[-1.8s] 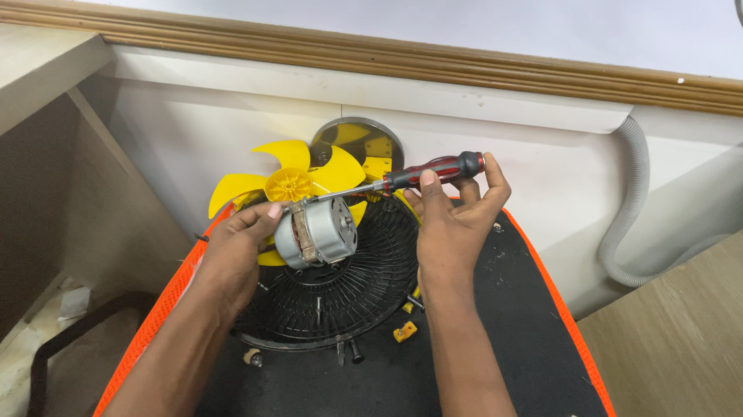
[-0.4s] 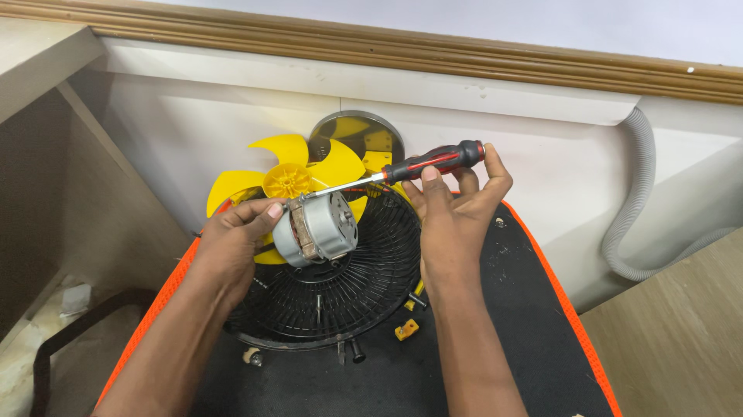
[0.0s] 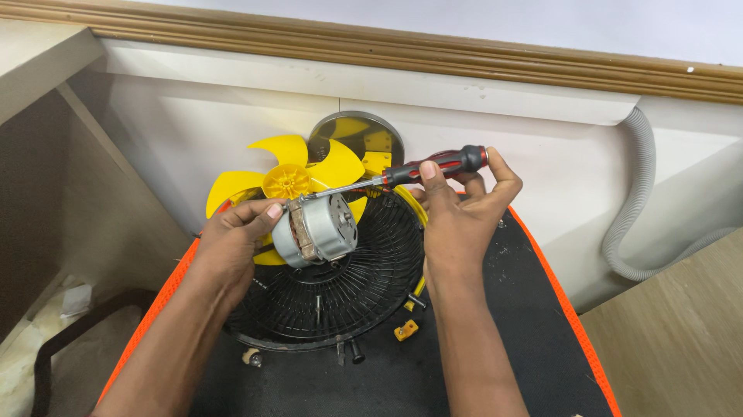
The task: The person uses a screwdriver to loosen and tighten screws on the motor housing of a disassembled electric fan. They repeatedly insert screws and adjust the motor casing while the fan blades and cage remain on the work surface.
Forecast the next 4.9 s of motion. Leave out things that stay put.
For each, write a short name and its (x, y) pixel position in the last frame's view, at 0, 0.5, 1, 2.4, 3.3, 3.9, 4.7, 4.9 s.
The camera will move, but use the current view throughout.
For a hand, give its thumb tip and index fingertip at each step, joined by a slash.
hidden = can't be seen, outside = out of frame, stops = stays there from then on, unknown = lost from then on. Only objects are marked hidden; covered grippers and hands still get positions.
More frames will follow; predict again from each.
red and black screwdriver: (407, 174) (359, 187) (401, 181) (408, 175) (399, 158) (399, 160) (398, 156) (397, 152)
right hand: (424, 170)/(485, 151) (396, 176)/(422, 156) (445, 170)/(472, 157) (454, 169)/(486, 145) (420, 151)/(482, 118) (415, 160)/(480, 127) (410, 152)/(480, 120) (412, 149)/(477, 117)

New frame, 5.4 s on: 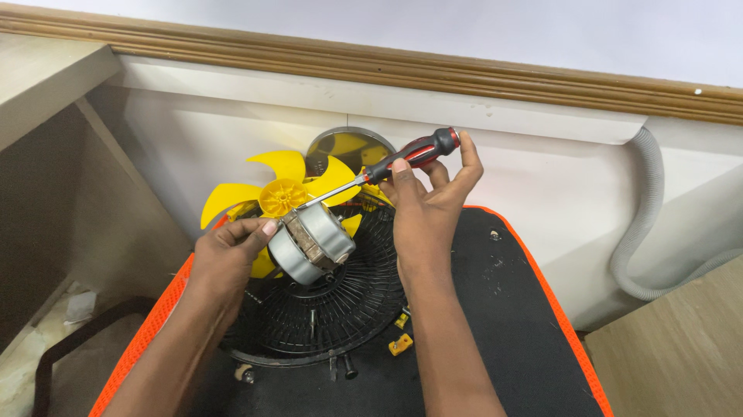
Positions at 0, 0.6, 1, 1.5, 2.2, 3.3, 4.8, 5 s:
red and black screwdriver: (384, 168) (386, 164) (382, 161) (405, 176) (402, 179) (328, 190) (394, 228) (388, 225)
silver fan motor: (310, 243) (311, 243) (311, 242) (316, 243) (316, 246) (309, 248) (337, 256) (336, 256)
left hand: (272, 225)/(279, 227) (273, 223)/(279, 226) (269, 224)/(280, 229) (281, 214)/(293, 217) (284, 216)/(292, 224) (279, 217)/(290, 217) (329, 222)/(327, 211) (326, 223)/(320, 220)
right hand: (399, 164)/(462, 134) (398, 157)/(456, 125) (394, 154)/(452, 119) (420, 175)/(483, 145) (418, 169)/(476, 140) (304, 209)/(328, 176) (359, 224)/(376, 204) (354, 224)/(368, 202)

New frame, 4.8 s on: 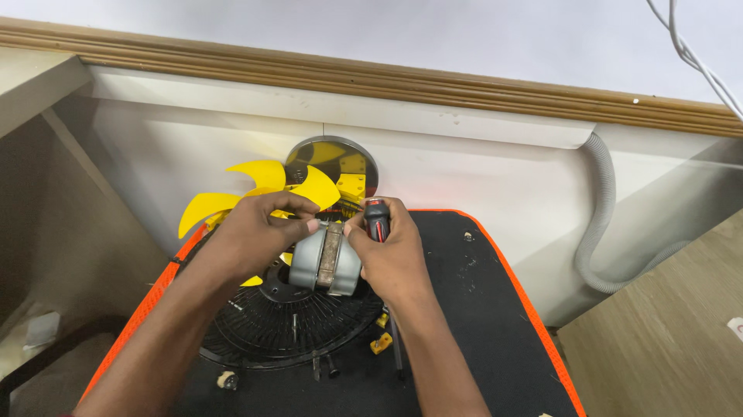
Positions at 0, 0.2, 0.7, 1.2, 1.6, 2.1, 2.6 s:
red and black screwdriver: (378, 229) (373, 227) (373, 230) (372, 230) (366, 234) (359, 222) (354, 230)
silver fan motor: (326, 257) (325, 257) (321, 256) (319, 260) (314, 256) (314, 270) (312, 274)
left hand: (317, 225)/(315, 216) (315, 227)/(309, 224) (312, 219)/(305, 217) (310, 225)/(300, 217) (309, 223)/(304, 219) (297, 237)/(298, 235) (296, 241)/(304, 233)
right hand: (347, 227)/(362, 208) (342, 227)/(354, 206) (341, 226)/(356, 206) (339, 232)/(352, 209) (330, 224)/(341, 217) (320, 239)/(330, 210) (313, 253)/(321, 220)

